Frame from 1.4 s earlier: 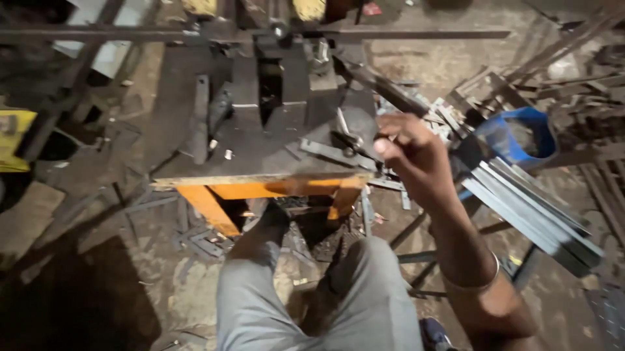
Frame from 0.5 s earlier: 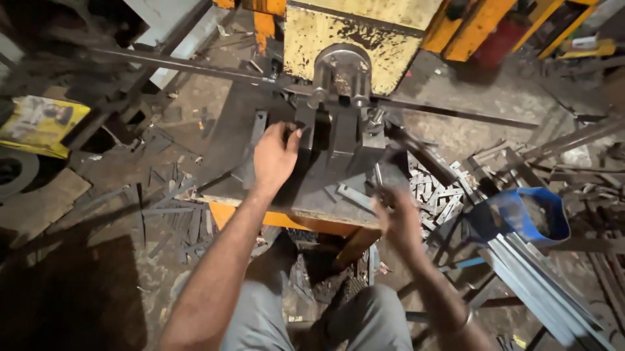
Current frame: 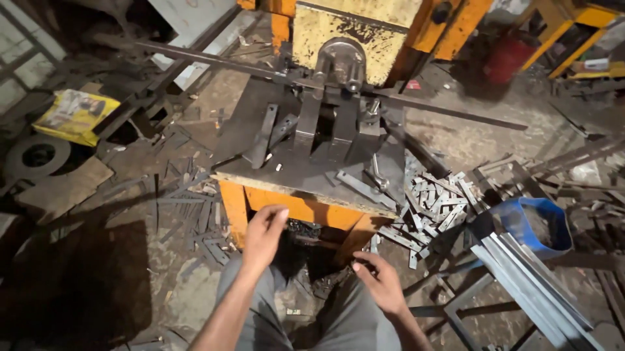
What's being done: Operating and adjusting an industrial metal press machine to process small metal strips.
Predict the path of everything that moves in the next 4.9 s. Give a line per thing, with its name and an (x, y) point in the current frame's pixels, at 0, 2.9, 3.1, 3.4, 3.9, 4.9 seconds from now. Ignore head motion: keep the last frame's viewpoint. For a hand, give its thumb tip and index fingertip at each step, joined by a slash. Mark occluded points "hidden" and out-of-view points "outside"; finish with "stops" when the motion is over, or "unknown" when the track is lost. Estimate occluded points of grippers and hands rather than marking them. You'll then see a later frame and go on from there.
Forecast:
left hand: (288, 208)/(287, 204) outside (246, 9)/(249, 4) (268, 61)/(259, 61) (247, 80)/(239, 67) (282, 220)/(272, 204)

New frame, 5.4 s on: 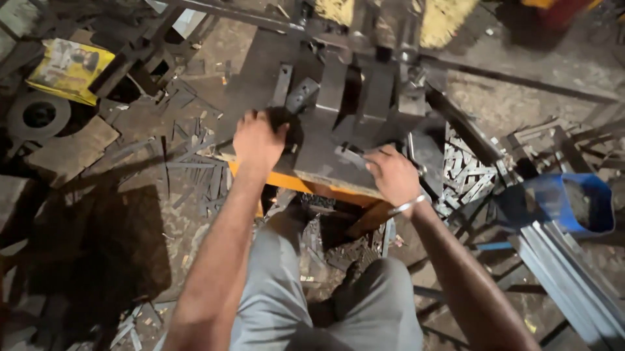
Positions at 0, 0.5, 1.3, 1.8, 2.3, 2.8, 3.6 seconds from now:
long dark flat metal bar: (281, 93) (245, 105) (254, 109) (243, 101) (235, 114) stops
small shiny metal strip: hidden hidden hidden hidden hidden (294, 156) (339, 199)
left hand: (285, 124)/(266, 118) (241, 113)/(233, 126) (246, 122)/(235, 118) (260, 116)/(247, 117) (268, 120)/(261, 118) (288, 165)/(294, 153) (333, 216)/(331, 211)
right hand: (368, 167)/(366, 159) (362, 173)/(365, 158) (381, 211)/(390, 193) (357, 216)/(363, 198) (338, 231)/(341, 215) (334, 231)/(339, 214) (338, 229)/(338, 223)

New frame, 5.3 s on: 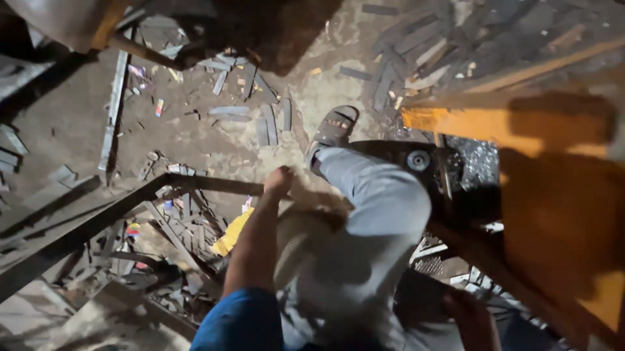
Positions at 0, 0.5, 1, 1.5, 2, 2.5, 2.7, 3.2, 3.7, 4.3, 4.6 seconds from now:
gray flat metal strip: hidden (272, 102) (360, 91) outside outside outside outside outside outside outside outside
left hand: (292, 176)/(289, 173) (280, 106)/(273, 110) (357, 85)/(360, 101) outside outside outside outside outside outside outside outside

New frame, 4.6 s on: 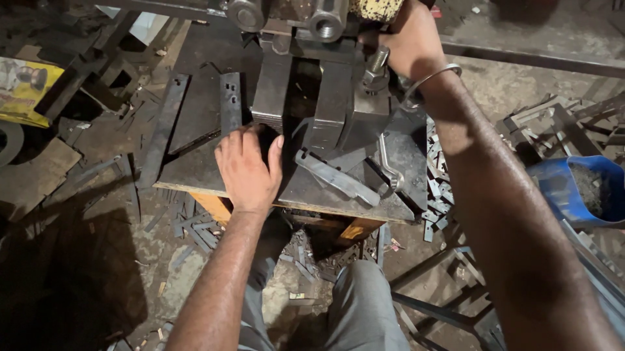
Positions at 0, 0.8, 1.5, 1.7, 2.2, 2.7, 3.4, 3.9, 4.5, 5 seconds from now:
gray flat metal strip: (325, 50) (329, 45) (331, 42) (332, 44) (333, 46) (336, 47) (351, 45) (433, 186) (398, 276) (329, 213)
left hand: (281, 137)/(259, 126) (282, 138)/(259, 128) (284, 137)/(262, 130) (283, 136)/(262, 129) (285, 137)/(264, 128) (285, 135)/(265, 130) (325, 123)/(312, 110) (378, 199)/(383, 182) (344, 283)/(359, 260) (334, 210)/(336, 222)
right hand: (362, 38)/(372, 14) (367, 41)/(369, 27) (365, 36)/(378, 11) (363, 37)/(376, 10) (365, 36)/(380, 8) (365, 37)/(376, 8) (395, 49)/(399, 40) (463, 198)/(483, 185) (440, 304)/(472, 296) (394, 312)/(416, 283)

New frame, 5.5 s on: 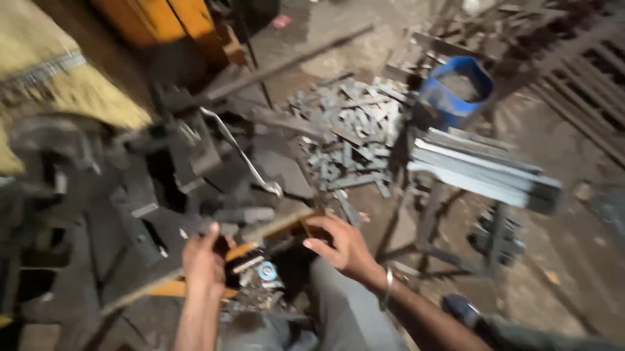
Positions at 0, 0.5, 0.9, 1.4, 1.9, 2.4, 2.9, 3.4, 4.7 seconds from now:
metal-handled hammer: (278, 122) (268, 114) (290, 128) (336, 159) (335, 108) (238, 79) (217, 64) (223, 69) (214, 70)
left hand: (214, 229)/(210, 230) (198, 236)/(200, 240) (211, 241)/(212, 233) (298, 178)/(295, 163) (318, 53)/(301, 22) (318, 63)/(292, 63) (320, 57)/(297, 66) (314, 125)/(302, 126) (313, 52)/(295, 55)
right hand: (303, 246)/(306, 222) (276, 124)/(286, 104) (312, 150)/(319, 144) (352, 189)/(360, 177) (357, 131)/(357, 117) (280, 84)/(263, 83) (255, 64)/(220, 61) (249, 67)/(220, 58) (241, 62)/(204, 46)

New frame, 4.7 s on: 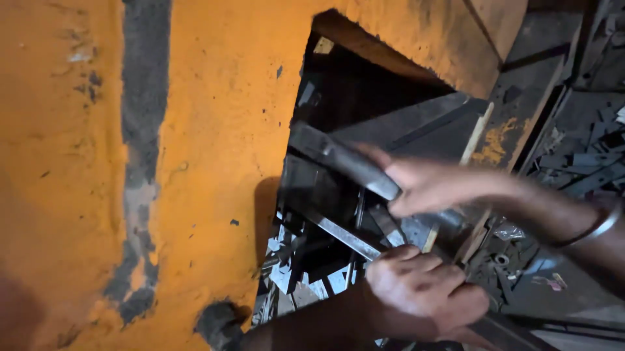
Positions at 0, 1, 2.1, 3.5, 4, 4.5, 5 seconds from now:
metal-handled hammer: (353, 166) (361, 150) (365, 184) (400, 160) (403, 170) (416, 185) hidden
left hand: (489, 337)/(451, 300) (457, 310)/(454, 274) (501, 349)/(453, 303) (503, 346)/(463, 296) (507, 347)/(456, 307) outside/(462, 310) outside/(444, 328)
right hand: (391, 188)/(368, 108) (401, 208)/(364, 138) (386, 198)/(368, 118) (431, 228)/(395, 148) (418, 217)/(411, 133) (433, 233)/(439, 168) outside

